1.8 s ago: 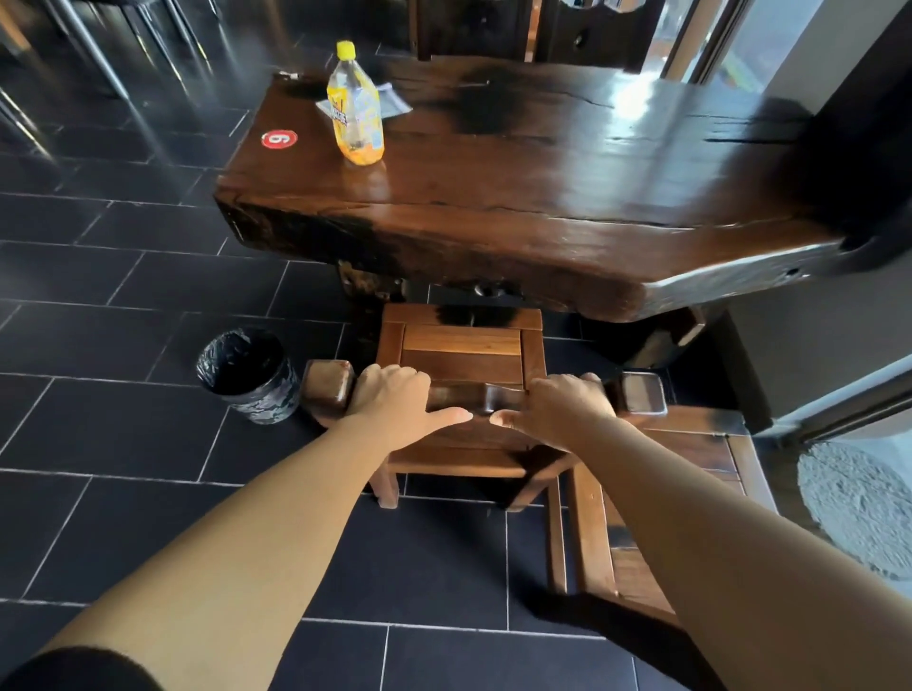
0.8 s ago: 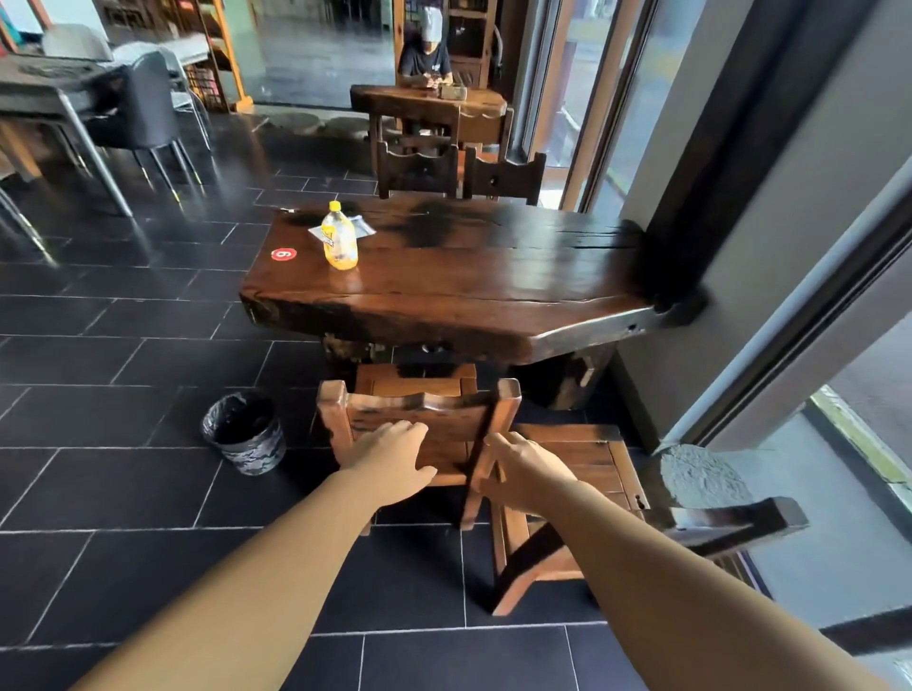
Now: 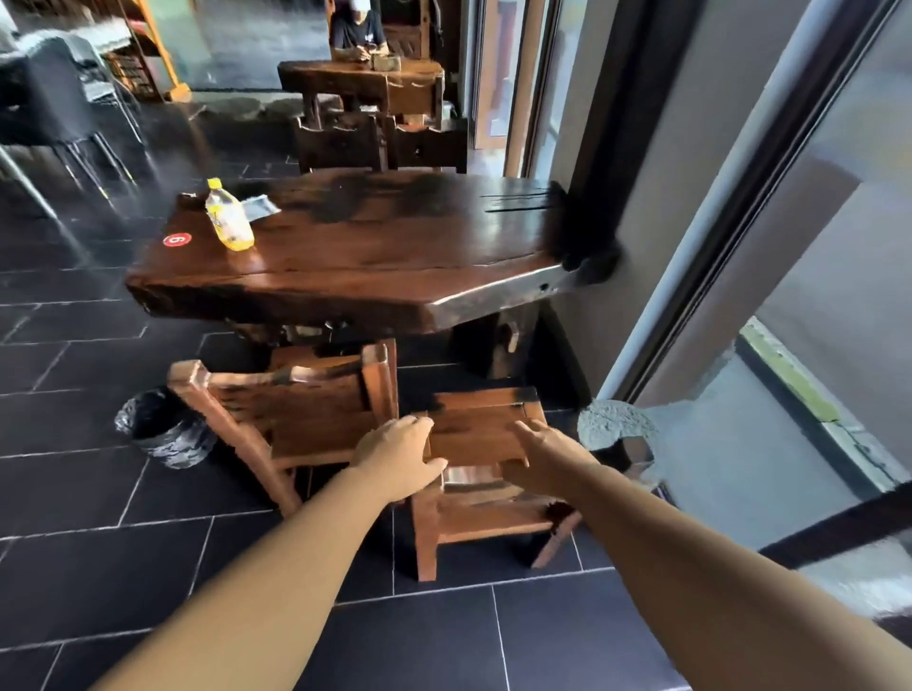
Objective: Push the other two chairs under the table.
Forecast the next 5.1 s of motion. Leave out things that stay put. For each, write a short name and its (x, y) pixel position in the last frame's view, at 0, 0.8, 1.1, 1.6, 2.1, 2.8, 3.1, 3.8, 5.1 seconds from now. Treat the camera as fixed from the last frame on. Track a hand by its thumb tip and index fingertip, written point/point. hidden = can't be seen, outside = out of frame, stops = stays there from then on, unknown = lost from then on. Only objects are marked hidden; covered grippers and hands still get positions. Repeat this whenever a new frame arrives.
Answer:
wooden chair: (492, 456) (492, 456) (492, 456) (495, 467) (487, 442) (478, 403) (478, 392) (476, 368) (509, 370)
left hand: (447, 456)/(432, 417) (530, 472)/(502, 439) (530, 476)/(492, 442) (525, 476)/(484, 481) (507, 447)/(470, 446) (491, 403)/(457, 403) (490, 393)/(456, 395) (483, 367)/(452, 369) (487, 393)/(470, 369)
right hand: (498, 470)/(506, 425) (566, 474)/(564, 439) (553, 474)/(561, 451) (549, 477)/(566, 469) (532, 447)/(549, 437) (513, 408)/(530, 396) (509, 393)/(527, 384) (502, 366)/(520, 359) (546, 392)/(547, 367)

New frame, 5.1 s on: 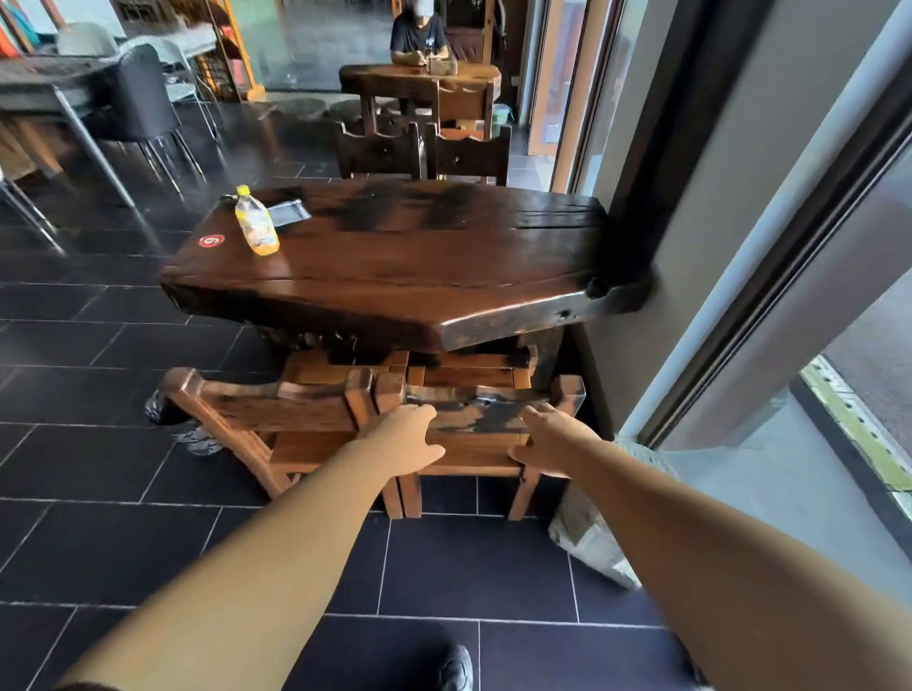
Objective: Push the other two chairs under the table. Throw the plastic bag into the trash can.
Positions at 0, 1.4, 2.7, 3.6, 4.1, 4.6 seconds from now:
left hand: (443, 445)/(433, 413) outside outside (81, 149)/(95, 147) (162, 142)/(178, 142) (199, 156)/(223, 158)
right hand: (512, 449)/(522, 418) outside outside (111, 160)/(132, 160) (167, 149)/(185, 155) (194, 172)/(210, 180)

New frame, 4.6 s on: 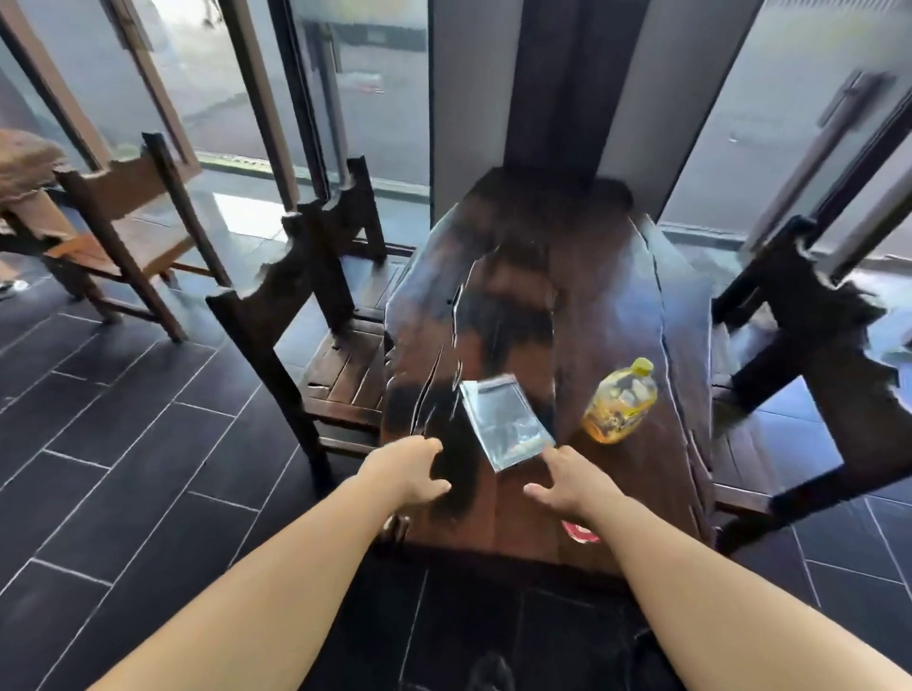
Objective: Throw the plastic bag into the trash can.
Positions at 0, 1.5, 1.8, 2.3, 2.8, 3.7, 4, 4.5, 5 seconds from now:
clear plastic bag: (504, 420) (501, 422) (499, 417) (516, 402) (537, 415) (682, 522) (764, 613) outside outside
left hand: (449, 482)/(437, 444) (479, 420)/(478, 418) (476, 413)/(480, 407) (488, 399)/(494, 387) (505, 411)/(508, 398) (648, 496)/(639, 488) (707, 559)/(710, 557) (825, 658)/(830, 659) outside/(752, 690)
right hand: (525, 485)/(538, 459) (522, 414)/(535, 407) (520, 414)/(534, 407) (540, 398)/(542, 399) (568, 423)/(574, 420) (710, 554)/(722, 561) (809, 665)/(819, 673) outside outside

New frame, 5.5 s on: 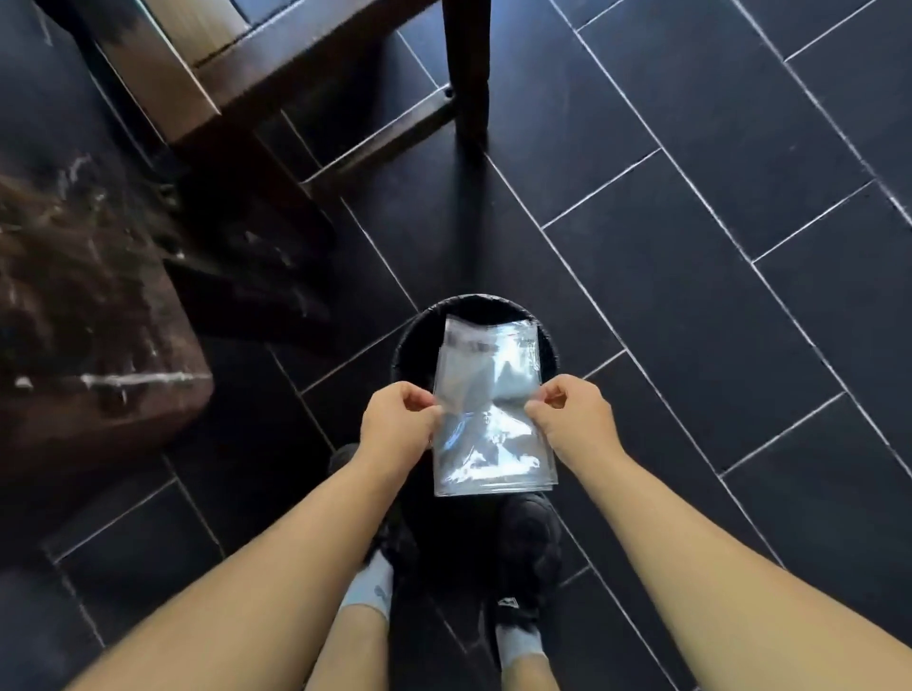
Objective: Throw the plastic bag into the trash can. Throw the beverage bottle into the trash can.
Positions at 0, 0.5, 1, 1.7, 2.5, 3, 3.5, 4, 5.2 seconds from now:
clear plastic bag: (490, 407) (476, 421) stops
left hand: (442, 410)/(438, 406) (431, 427)/(424, 415) (432, 429)/(426, 408) unknown
right hand: (534, 403)/(534, 402) (523, 428)/(523, 428) (511, 433)/(526, 398) unknown

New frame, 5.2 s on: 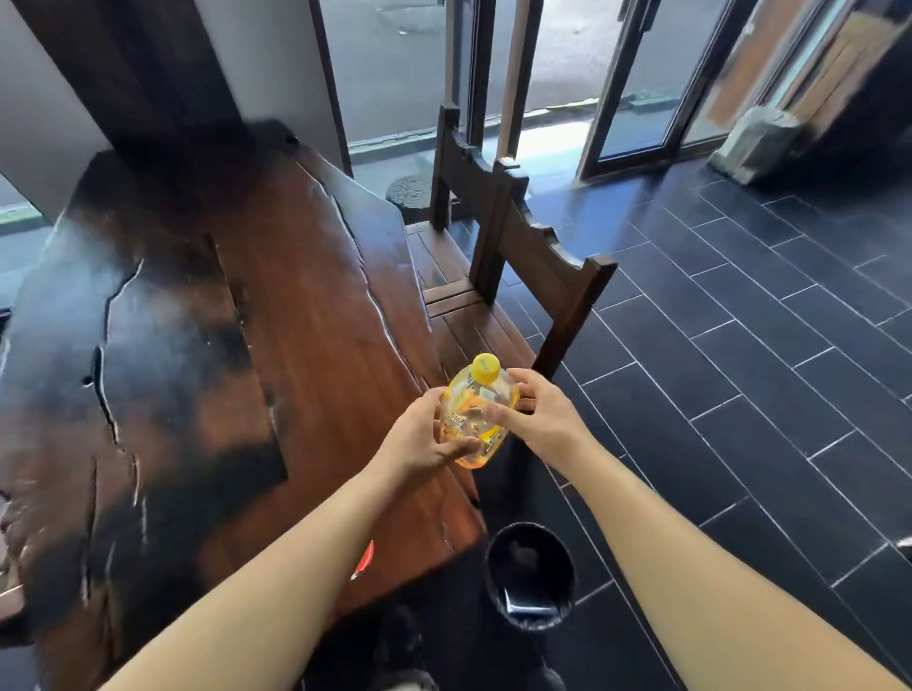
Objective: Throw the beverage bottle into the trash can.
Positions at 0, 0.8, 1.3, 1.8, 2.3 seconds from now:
yellow beverage bottle: (477, 413) (590, 500) (546, 540) (535, 559) (534, 560)
left hand: (483, 443)/(459, 398) (601, 532)/(581, 490) (548, 565)/(535, 529) (540, 579)/(529, 554) (538, 577)/(520, 544)
right hand: (482, 408)/(499, 373) (607, 507)/(608, 475) (551, 546)/(560, 525) (536, 566)/(546, 544) (537, 568)/(548, 540)

